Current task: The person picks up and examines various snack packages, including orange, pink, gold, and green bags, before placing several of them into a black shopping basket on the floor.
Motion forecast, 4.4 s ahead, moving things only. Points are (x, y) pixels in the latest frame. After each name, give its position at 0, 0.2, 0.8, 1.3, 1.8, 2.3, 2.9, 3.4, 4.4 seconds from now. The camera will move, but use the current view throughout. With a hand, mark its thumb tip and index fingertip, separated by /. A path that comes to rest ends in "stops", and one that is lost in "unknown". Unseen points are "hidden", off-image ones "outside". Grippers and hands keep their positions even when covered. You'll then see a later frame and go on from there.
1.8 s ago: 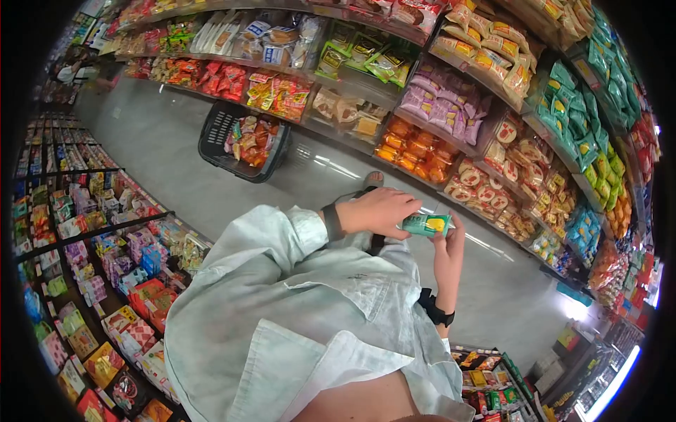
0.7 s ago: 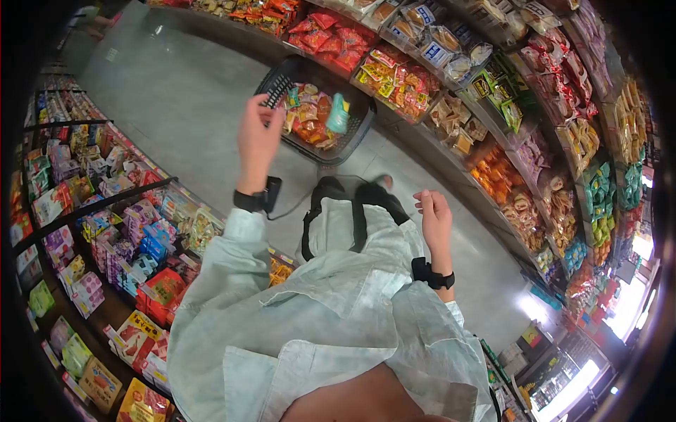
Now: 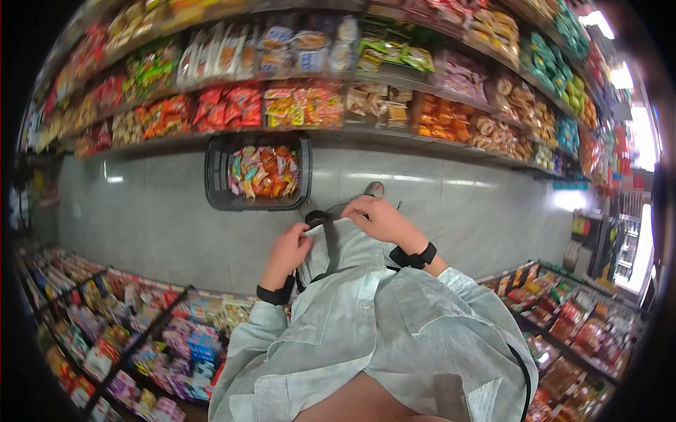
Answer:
teal snack packet with yellow picture: hidden hidden hidden (558, 81) (558, 81) (548, 80) (531, 132) (492, 162) (368, 204)
left hand: (308, 238)/(306, 228) (299, 195)/(299, 182) (506, 211)/(511, 206) (518, 131)/(520, 129) (519, 104)/(518, 106) (538, 118)/(537, 112) (552, 129)/(550, 111) (523, 186)/(516, 166) (417, 223)/(399, 234)
right hand: (354, 218)/(348, 215) (410, 208)/(405, 207) (500, 215)/(496, 212) (526, 174)/(524, 170) (555, 116)/(554, 111) (555, 93)/(555, 92) (552, 126)/(551, 123) (519, 141)/(515, 145) (372, 204)/(369, 205)

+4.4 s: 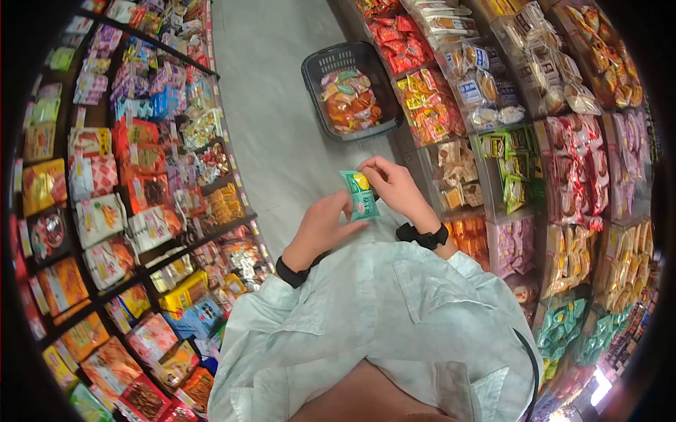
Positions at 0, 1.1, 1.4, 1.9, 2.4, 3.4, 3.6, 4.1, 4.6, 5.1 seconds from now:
teal snack packet with yellow picture: (359, 194) (344, 82) (344, 82) hidden hidden hidden hidden hidden hidden hidden
teal snack packet with yellow picture: (541, 354) (541, 354) (541, 354) (541, 354) (541, 354) (541, 354) (541, 354) (540, 354) (495, 334) (462, 336)
left hand: (364, 225)/(347, 210) (324, 80)/(327, 75) (339, 132)/(344, 130) (356, 273)/(361, 271) (392, 320)/(396, 318) (498, 303)/(500, 300) (511, 320)/(512, 316) (511, 325)/(515, 320) (486, 328)/(495, 320) (455, 325)/(468, 317)
right hand: (367, 171)/(364, 171) (353, 143)/(342, 158) (337, 183)/(336, 181) (345, 294)/(344, 289) (368, 330)/(369, 323) (506, 349)/(507, 348) (530, 356)/(529, 359) (527, 361)/(527, 362) (485, 342)/(499, 338) (454, 340)/(467, 339)

